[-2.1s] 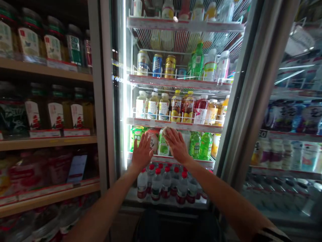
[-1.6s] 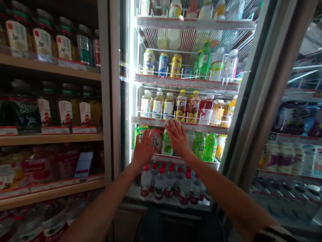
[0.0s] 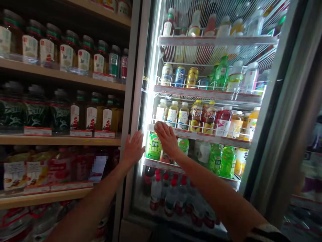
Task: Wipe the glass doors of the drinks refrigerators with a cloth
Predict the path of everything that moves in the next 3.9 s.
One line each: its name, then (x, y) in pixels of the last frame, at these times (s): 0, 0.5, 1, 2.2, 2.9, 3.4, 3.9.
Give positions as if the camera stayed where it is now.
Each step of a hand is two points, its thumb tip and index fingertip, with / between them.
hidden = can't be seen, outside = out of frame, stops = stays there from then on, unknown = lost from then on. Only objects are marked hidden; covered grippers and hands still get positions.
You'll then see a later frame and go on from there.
small beige cloth: (158, 126) (153, 127) (162, 109) (206, 125) (228, 128) (246, 127) (264, 123)
left hand: (143, 146)/(144, 135) (141, 131)/(144, 121) (144, 119)/(147, 110) (190, 130)/(192, 117) (194, 134)/(192, 115) stops
right hand: (161, 140)/(154, 131) (159, 134)/(150, 125) (166, 119)/(158, 111) (212, 134)/(203, 128) (231, 139)/(226, 128) (245, 137)/(243, 125) (253, 138)/(255, 124)

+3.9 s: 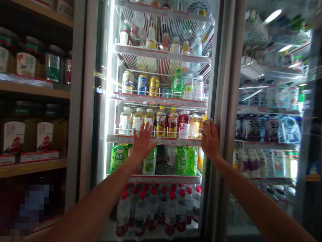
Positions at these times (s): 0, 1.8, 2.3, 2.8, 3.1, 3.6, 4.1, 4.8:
small beige cloth: (207, 125) (165, 138) (153, 136) (128, 130) (172, 143) (164, 145) (156, 146) (129, 135)
left hand: (155, 141)/(153, 125) (162, 143)/(165, 134) (154, 140)/(157, 131) (133, 136)/(131, 124) (168, 148)/(171, 139) (160, 149)/(163, 141) (154, 151)/(155, 142) (137, 143)/(136, 132)

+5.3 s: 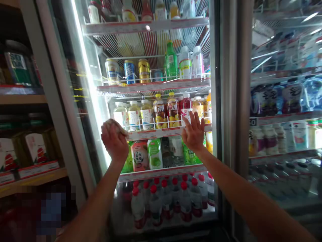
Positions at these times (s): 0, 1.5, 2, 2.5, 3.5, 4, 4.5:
small beige cloth: hidden (148, 123) (143, 123) (154, 126) (154, 135) (154, 137) (152, 138)

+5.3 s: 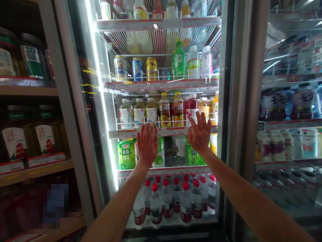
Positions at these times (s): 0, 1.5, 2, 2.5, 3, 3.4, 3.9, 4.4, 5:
small beige cloth: (151, 130) (179, 133) (169, 125) (156, 122) (181, 130) (209, 130) (211, 133) (209, 134) (181, 141)
left hand: (155, 139)/(154, 128) (174, 140)/(180, 131) (173, 136)/(170, 121) (155, 147)/(147, 133) stops
right hand: (189, 129)/(189, 117) (191, 129)/(190, 117) (191, 130)/(189, 118) (150, 135)/(150, 125) (179, 141)/(178, 129) (200, 141)/(201, 130) (201, 142)/(204, 130) (199, 143)/(201, 132) (183, 152)/(179, 141)

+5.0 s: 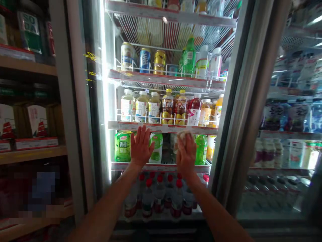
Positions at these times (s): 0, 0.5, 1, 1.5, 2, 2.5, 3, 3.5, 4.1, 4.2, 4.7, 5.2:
small beige cloth: (183, 139) (198, 140) (196, 141) (185, 146) (200, 151) (190, 151) (204, 157) (194, 144) (146, 173) (144, 165) (120, 150) (98, 145)
left hand: (154, 141)/(149, 129) (153, 142)/(149, 129) (153, 142)/(149, 129) (153, 150)/(151, 139) (153, 157)/(152, 147) (154, 159)/(152, 148) (154, 160)/(153, 149) (151, 162)/(152, 150) (125, 166)/(122, 152) (119, 166)/(115, 152) (96, 171)/(92, 156) (83, 170)/(80, 154)
right hand: (182, 151)/(180, 139) (193, 151)/(193, 140) (192, 153)/(193, 141) (184, 159)/(181, 148) (194, 163)/(195, 152) (187, 165)/(185, 153) (197, 168)/(197, 158) (190, 158)/(189, 147) (155, 177)/(144, 172) (152, 172)/(140, 167) (127, 163)/(114, 156) (107, 163)/(93, 155)

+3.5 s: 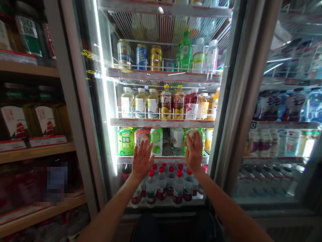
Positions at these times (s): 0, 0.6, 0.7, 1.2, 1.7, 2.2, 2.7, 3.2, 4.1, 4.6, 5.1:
small beige cloth: (192, 136) (148, 164) (146, 157) (123, 144) (103, 140) (134, 124) (167, 124) (179, 133) (219, 97) (192, 91) (176, 83)
left hand: (152, 154)/(153, 143) (129, 158)/(125, 146) (123, 159)/(119, 147) (103, 164)/(98, 151) (92, 162)/(88, 149) (109, 150)/(107, 137) (137, 134)/(137, 120) (149, 129)/(150, 116) (147, 115)/(145, 103) (145, 107)/(142, 95) (138, 102)/(135, 89)
right hand: (188, 149)/(186, 139) (157, 167)/(146, 163) (153, 163)/(142, 158) (130, 156)/(118, 149) (112, 156)/(99, 149) (141, 141)/(130, 133) (172, 136)/(163, 129) (186, 140)/(177, 133) (214, 113)/(213, 99) (196, 104)/(191, 90) (184, 94)/(178, 78)

